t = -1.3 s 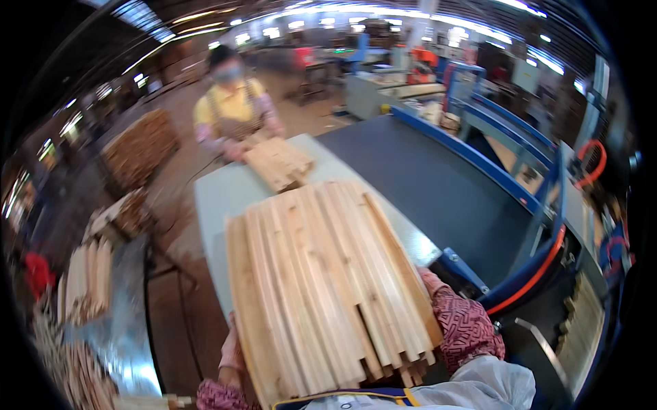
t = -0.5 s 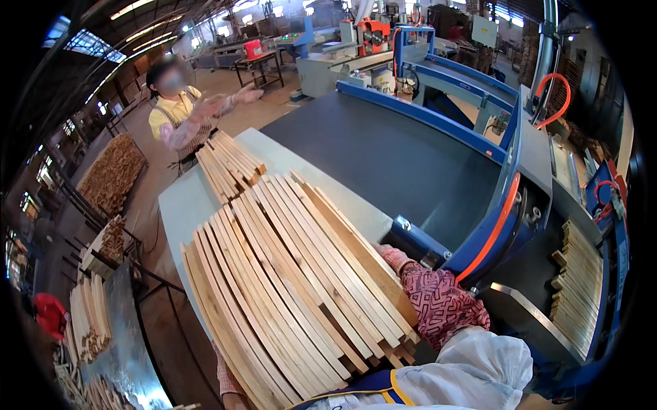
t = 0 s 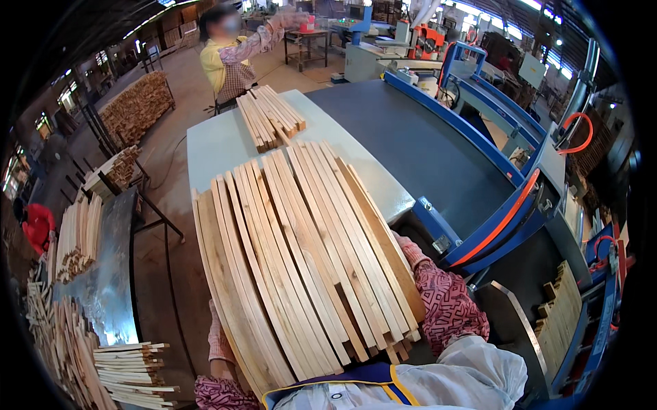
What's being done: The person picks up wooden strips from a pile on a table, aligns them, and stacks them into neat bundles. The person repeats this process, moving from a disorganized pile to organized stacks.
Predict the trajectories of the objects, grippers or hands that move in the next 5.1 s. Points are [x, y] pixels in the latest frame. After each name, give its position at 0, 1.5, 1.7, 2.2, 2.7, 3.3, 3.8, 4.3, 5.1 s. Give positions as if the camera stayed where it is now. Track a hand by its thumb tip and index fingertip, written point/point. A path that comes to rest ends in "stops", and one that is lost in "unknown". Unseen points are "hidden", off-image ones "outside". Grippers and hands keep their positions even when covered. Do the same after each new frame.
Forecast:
large stack of aligned wooden strips: [300, 261] [290, 240] [293, 239] [285, 239] stops
wide flat wooden strip: hidden hidden hidden hidden hidden hidden [118, 326] [181, 231] [345, 191]
right hand: [385, 240]/[384, 236] [385, 222]/[373, 226] [386, 217]/[381, 229] [374, 214]/[380, 220] [367, 222]/[379, 222] [359, 197]/[370, 199] [342, 156]/[365, 131] [284, 158]/[259, 111] [358, 204]/[361, 205]

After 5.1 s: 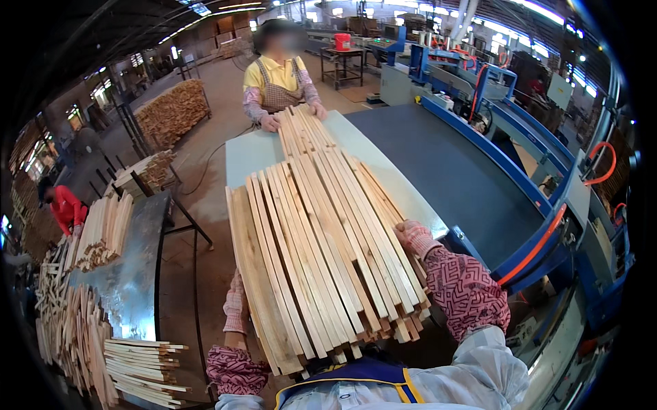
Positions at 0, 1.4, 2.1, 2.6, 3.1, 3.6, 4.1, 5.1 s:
long pinkish wooden strip: hidden hidden [303, 329] [303, 329] [324, 323] [274, 339] [209, 320] [266, 236]
left hand: [243, 277]/[243, 267] [234, 269]/[238, 264] [233, 317]/[235, 307] outside/[272, 409] outside [285, 409]/[273, 404] [227, 352]/[209, 334] [264, 248]/[263, 242]
right hand: [400, 227]/[402, 227] [409, 203]/[421, 199] [472, 295]/[486, 281] [312, 374]/[312, 375] [310, 343]/[320, 340] [281, 370]/[284, 368] [247, 402]/[249, 375] [361, 374]/[361, 357]

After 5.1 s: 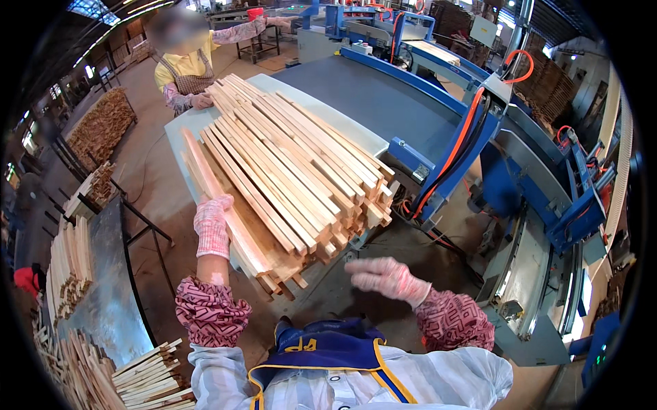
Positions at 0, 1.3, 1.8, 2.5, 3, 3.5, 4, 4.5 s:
long pinkish wooden strip: [221, 200] [229, 193] [220, 198] [250, 193] [247, 195] [236, 188] hidden hidden
small bunch of pale wooden strips: hidden [255, 168] [259, 169] [275, 154] [268, 160] stops
left hand: [224, 198]/[222, 195] [222, 201]/[217, 191] [219, 204]/[217, 199] [253, 192]/[226, 186] [249, 194]/[222, 180] [240, 187]/[212, 178] [260, 189]/[227, 179] [228, 203]/[204, 200]
right hand: [355, 281]/[348, 268] [264, 228]/[270, 215] [260, 216]/[274, 209] [295, 202]/[303, 179] [293, 207]/[296, 186] [289, 206]/[294, 188] stops

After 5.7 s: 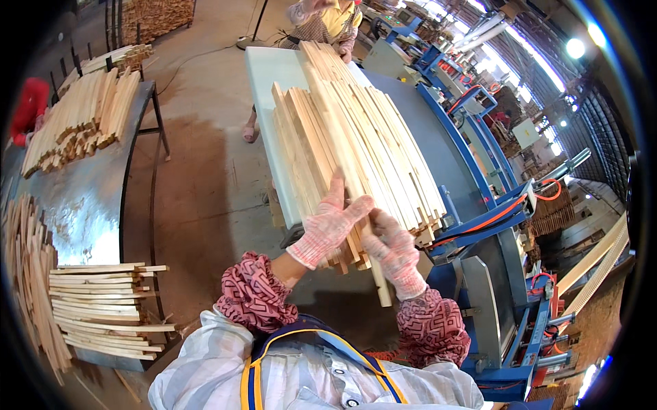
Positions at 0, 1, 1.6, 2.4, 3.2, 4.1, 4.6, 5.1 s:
small bunch of pale wooden strips: [349, 164] [341, 175] hidden hidden hidden hidden hidden hidden
left hand: [361, 197]/[337, 168] [324, 172]/[304, 154] [258, 238]/[250, 229] [285, 224]/[280, 212] [282, 249]/[274, 241] [231, 368]/[219, 360] [206, 401]/[196, 393] outside
right hand: [365, 243]/[374, 213] [429, 264]/[425, 259] [421, 210]/[428, 191] [410, 241]/[415, 225] [468, 215]/[469, 199] [254, 331]/[241, 320] [178, 403]/[169, 397] outside

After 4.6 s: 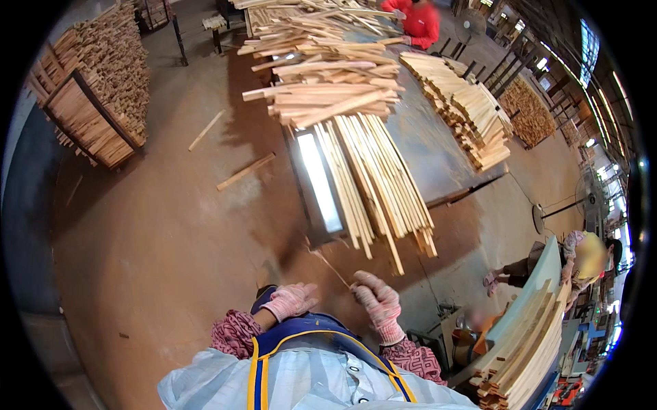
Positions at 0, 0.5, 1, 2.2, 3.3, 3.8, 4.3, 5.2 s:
bundle of loose wooden strips: [308, 49] [308, 49] [308, 49] [301, 61] [301, 78] [302, 75] [305, 75] [300, 67]
left hand: [317, 304]/[313, 289] [211, 213]/[208, 203] [178, 215]/[176, 217] [285, 8]/[289, 5] [299, 29]/[295, 41] [291, 23]/[297, 32] [296, 33]/[300, 33] [297, 15]/[297, 22]
right hand: [359, 291]/[357, 278] [221, 191]/[223, 184] [193, 95]/[194, 95] [314, 29]/[316, 40] [299, 41]/[303, 49] [300, 47]/[295, 56] [297, 35]/[300, 49] [284, 59]/[290, 67]

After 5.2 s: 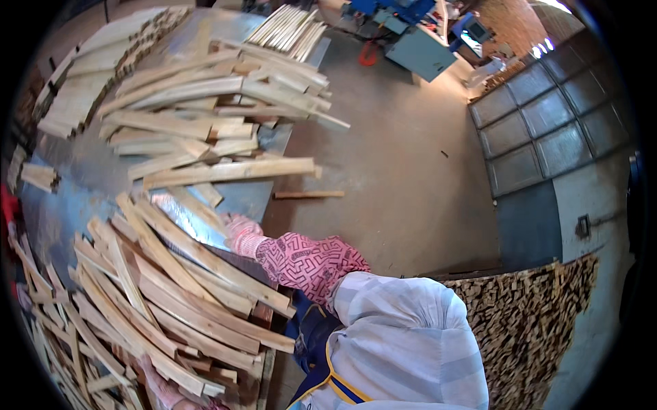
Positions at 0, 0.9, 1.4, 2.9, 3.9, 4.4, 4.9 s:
bundle of loose wooden strips: [174, 297] [163, 304] [170, 331] [195, 313] [195, 323] [208, 328] [240, 327]
left hand: [140, 357]/[144, 351] [160, 340]/[139, 334] [157, 376]/[169, 371] [163, 339]/[157, 340] [172, 331]/[138, 340] [169, 376]/[161, 385] [200, 342]/[180, 365]
right hand: [228, 242]/[228, 219] [160, 277]/[164, 257] [178, 287]/[170, 252] [164, 252]/[175, 252] [204, 286]/[199, 268] [213, 279]/[203, 266] [210, 289]/[209, 281]

